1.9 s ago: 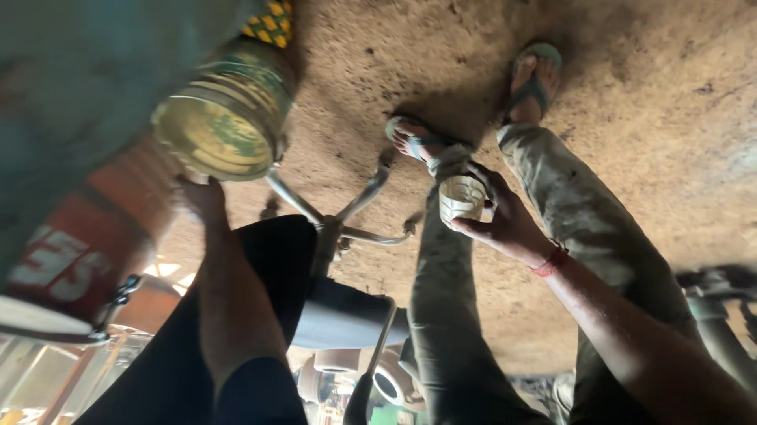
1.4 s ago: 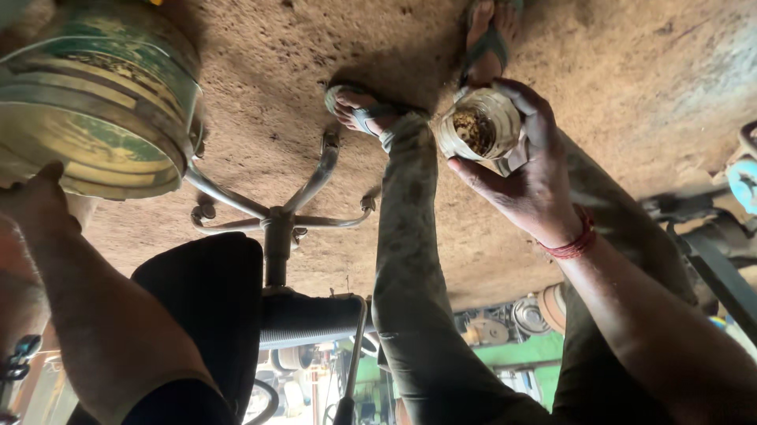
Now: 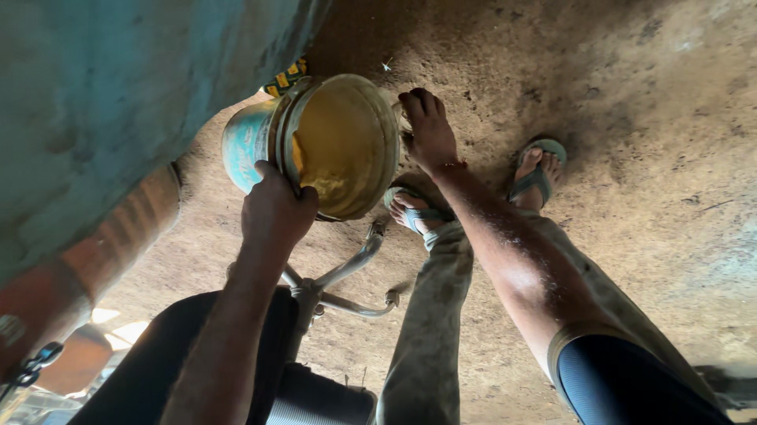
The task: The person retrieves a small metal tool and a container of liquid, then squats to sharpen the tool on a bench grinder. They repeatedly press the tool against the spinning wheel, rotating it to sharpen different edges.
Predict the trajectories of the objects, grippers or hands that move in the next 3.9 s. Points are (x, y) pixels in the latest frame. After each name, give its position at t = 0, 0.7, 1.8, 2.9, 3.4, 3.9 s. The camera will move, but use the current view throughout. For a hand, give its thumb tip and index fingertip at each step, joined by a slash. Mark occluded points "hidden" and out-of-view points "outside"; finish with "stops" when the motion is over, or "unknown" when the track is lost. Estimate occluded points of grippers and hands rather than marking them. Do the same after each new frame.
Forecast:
green plastic bucket: (313, 148) (317, 145) (315, 144) hidden (250, 162) (250, 162)
small clear plastic jar: (402, 116) (402, 104) (401, 104) (681, 106) outside outside
left hand: (306, 191)/(255, 166) (317, 190)/(275, 173) (316, 191)/(280, 180) unknown
right hand: (404, 135)/(398, 93) (403, 118)/(394, 77) (406, 118)/(399, 78) (628, 95)/(718, 53) outside outside

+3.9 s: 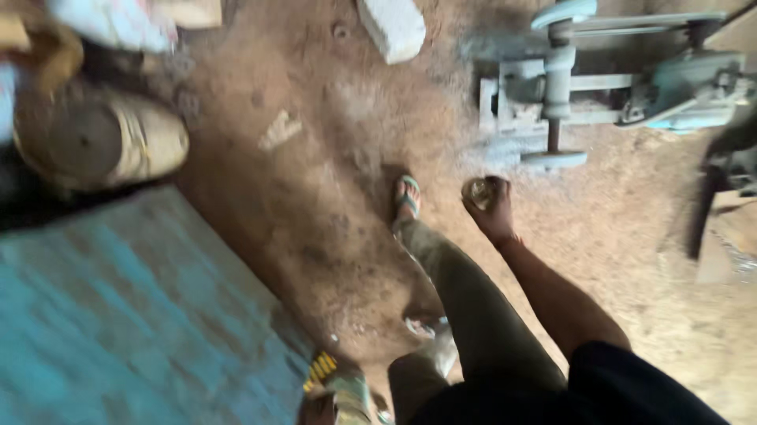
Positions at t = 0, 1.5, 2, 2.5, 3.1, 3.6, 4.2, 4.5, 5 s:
small clear plastic jar: (479, 192) hidden hidden hidden hidden hidden hidden hidden (459, 18)
pale concrete block: (392, 26) (392, 26) (395, 29) (399, 32) (366, 90) stops
left hand: (340, 376)/(343, 376) (232, 224)/(233, 234) (304, 63)/(295, 76) outside (343, 93)/(336, 76) (390, 177)/(387, 181) (376, 177)/(376, 186) (375, 189)/(373, 191) (274, 94)/(270, 97)

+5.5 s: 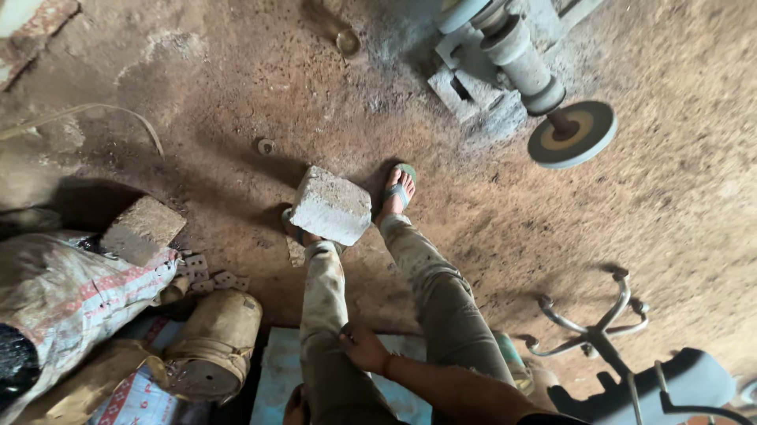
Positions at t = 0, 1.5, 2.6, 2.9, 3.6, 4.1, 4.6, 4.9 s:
pale concrete block: (331, 207) (334, 217) (355, 210) stops
small metal tool bit: hidden hidden hidden (388, 166) hidden hidden (425, 66) (423, 23)
left hand: (306, 366)/(313, 358) (312, 218)/(302, 229) (329, 240)/(328, 227) (372, 187)/(374, 180) (374, 162)/(384, 159) (400, 153)/(403, 148) (425, 73)/(429, 60) (419, 30)/(415, 15)
right hand: (330, 330)/(332, 328) (366, 218)/(362, 218) (358, 184)/(353, 177) (400, 170)/(397, 168) (449, 140)/(454, 135) (453, 132)/(461, 123) (428, 94)/(422, 82) (413, 49)/(412, 33)

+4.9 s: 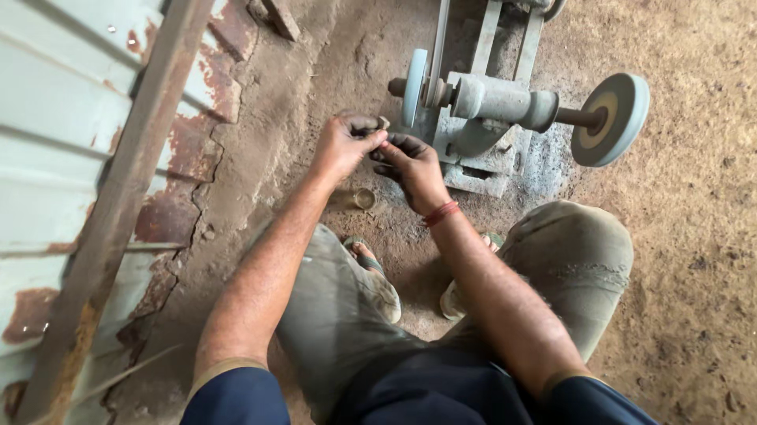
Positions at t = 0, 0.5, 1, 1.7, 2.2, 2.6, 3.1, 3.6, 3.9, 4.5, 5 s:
small metal tool bit: (383, 124) (400, 141) (401, 141) (401, 136) stops
left hand: (385, 133)/(378, 127) (396, 148)/(392, 141) (398, 149)/(397, 147) (397, 142)/(399, 144) (407, 142)/(409, 147) stops
right hand: (385, 141)/(379, 135) (401, 153)/(393, 148) (403, 153)/(395, 149) (403, 148)/(395, 146) (411, 149)/(407, 145) stops

